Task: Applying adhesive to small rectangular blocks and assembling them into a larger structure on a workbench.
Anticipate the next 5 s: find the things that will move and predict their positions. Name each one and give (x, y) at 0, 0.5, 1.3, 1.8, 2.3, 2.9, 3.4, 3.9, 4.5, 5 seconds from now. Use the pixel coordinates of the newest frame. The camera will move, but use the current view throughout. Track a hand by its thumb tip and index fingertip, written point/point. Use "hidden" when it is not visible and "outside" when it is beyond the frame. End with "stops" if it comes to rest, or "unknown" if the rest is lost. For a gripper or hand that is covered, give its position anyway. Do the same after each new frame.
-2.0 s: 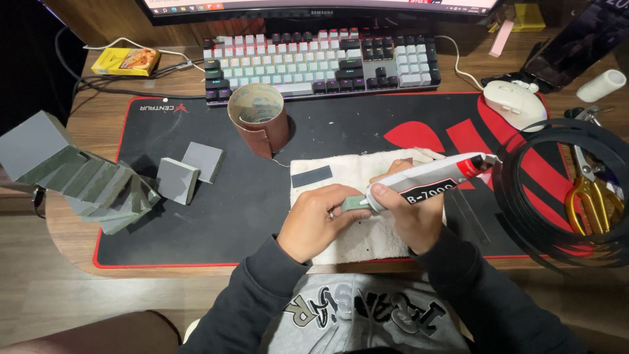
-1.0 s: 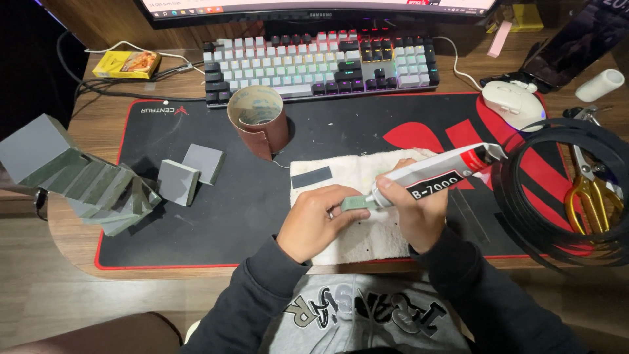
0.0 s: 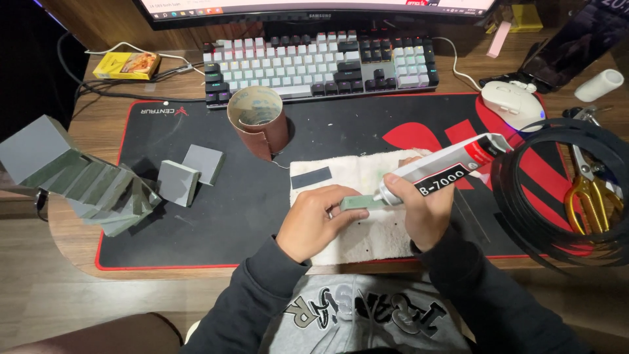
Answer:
B-7000 glue tube: (441, 170) (446, 167) (455, 163) (463, 157) (527, 137) (432, 176) (430, 175) (444, 171) (445, 172) (459, 168)
right hand: (386, 170)/(407, 179) (391, 170)/(403, 176) (400, 166)/(414, 174) (405, 164)/(417, 160) (496, 121)/(470, 129) (375, 174)/(375, 172) (373, 174)/(377, 178) (392, 167)/(392, 172) (389, 172)/(392, 174) (401, 167)/(403, 171)

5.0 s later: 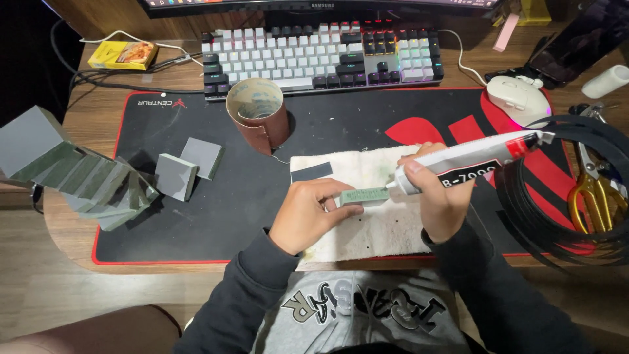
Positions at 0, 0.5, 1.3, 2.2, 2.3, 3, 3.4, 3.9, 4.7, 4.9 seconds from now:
B-7000 glue tube: (464, 164) (522, 161) (474, 145) (479, 217) (479, 218) (494, 213) (495, 205) (502, 204) (505, 209) (495, 208)
short black plastic strip: (313, 172) (313, 172) (315, 171) (386, 180) (384, 179) (381, 181) (381, 181) (379, 182) stops
left hand: (357, 209)/(359, 192) (358, 209)/(359, 191) (301, 177)/(298, 174) (365, 201)/(370, 180) (363, 199)/(373, 180) (361, 198)/(378, 185) (360, 198)/(375, 187) (358, 199)/(373, 188) (360, 202)/(376, 192) (360, 202)/(376, 192)
right hand: (404, 163)/(406, 167) (451, 152)/(444, 153) (441, 132)/(421, 148) (405, 195)/(403, 178) (406, 197)/(402, 180) (417, 187)/(414, 169) (420, 178)/(414, 163) (426, 172)/(415, 164) (428, 174)/(425, 161) (422, 172)/(421, 160)

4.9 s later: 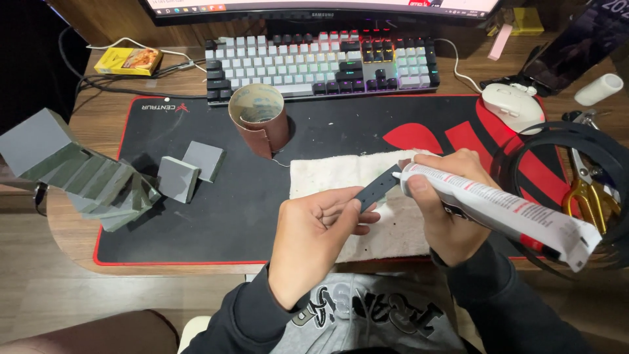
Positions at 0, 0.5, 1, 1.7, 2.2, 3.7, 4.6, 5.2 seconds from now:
B-7000 glue tube: (487, 207) (473, 214) (467, 227) (463, 226) (485, 220) (517, 212) (500, 163) (478, 125)
short black plastic strip: (376, 188) (376, 187) (377, 187) (377, 182) (378, 183) (381, 188) (337, 150) (318, 143)
left hand: (357, 203)/(373, 194) (358, 201)/(373, 192) (357, 201)/(373, 193) (354, 198)/(367, 187) (356, 199)/(369, 188) (357, 203)/(372, 193) (320, 171)/(323, 163) (300, 161)/(300, 156)
right hand: (417, 173)/(416, 161) (401, 188)/(405, 170) (393, 199)/(395, 185) (388, 203)/(391, 188) (406, 193)/(405, 185) (437, 177)/(429, 172) (447, 133)/(463, 99) (461, 124)/(539, 52)

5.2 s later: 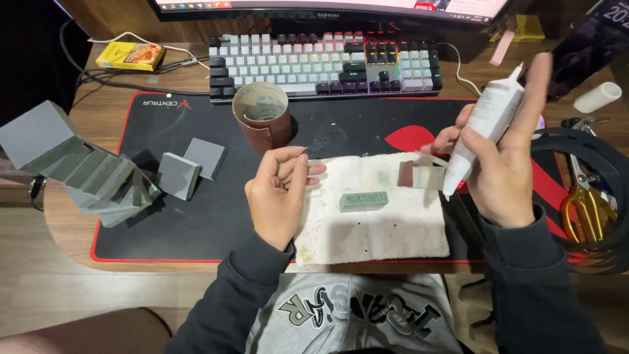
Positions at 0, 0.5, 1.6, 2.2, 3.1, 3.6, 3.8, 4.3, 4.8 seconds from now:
B-7000 glue tube: (482, 130) (486, 155) (387, 137) (400, 132) stops
short black plastic strip: (322, 144) (312, 141) (350, 165) (377, 184) (367, 193) stops
left hand: (304, 161)/(303, 156) (296, 158)/(296, 153) (323, 174)/(327, 172) (359, 202)/(365, 192) (348, 203)/(356, 194) (353, 203)/(358, 196) (353, 204)/(358, 197) stops
right hand: (465, 128)/(544, 59) (445, 137)/(458, 157) (390, 135)/(374, 116) (402, 189)/(397, 183) (388, 199)/(383, 195) (390, 201)/(385, 197) stops

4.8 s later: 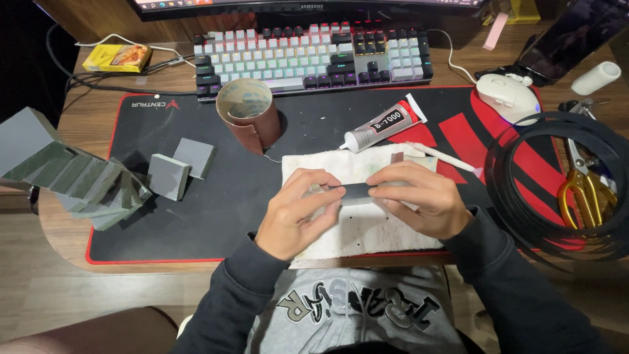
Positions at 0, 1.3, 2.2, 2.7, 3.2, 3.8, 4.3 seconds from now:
left hand: (340, 198)/(345, 196) (354, 201)/(343, 204) (352, 204)/(344, 200) (348, 205)/(345, 200) (347, 204)/(346, 195) (356, 208)/(353, 197) (352, 205)/(357, 199)
right hand: (381, 194)/(372, 194) (368, 196)/(368, 197) (368, 194)/(370, 195) (368, 200)/(373, 198) stops

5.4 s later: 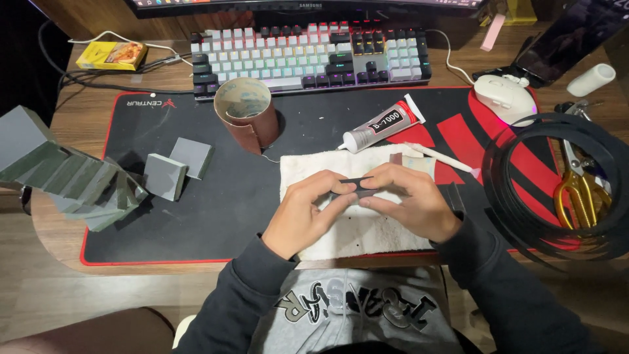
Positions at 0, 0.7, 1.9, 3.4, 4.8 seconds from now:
green-edged gray block: (358, 194) (360, 193) (357, 203) (358, 204) (355, 211)
left hand: (354, 198)/(350, 196) (370, 216)/(363, 167) (361, 215)/(358, 184) (349, 200)/(347, 184) (362, 200)/(356, 187)
right hand: (364, 201)/(362, 187) (375, 192)/(375, 167) (361, 201)/(363, 175) (359, 200)/(368, 185) (356, 210)/(361, 190)

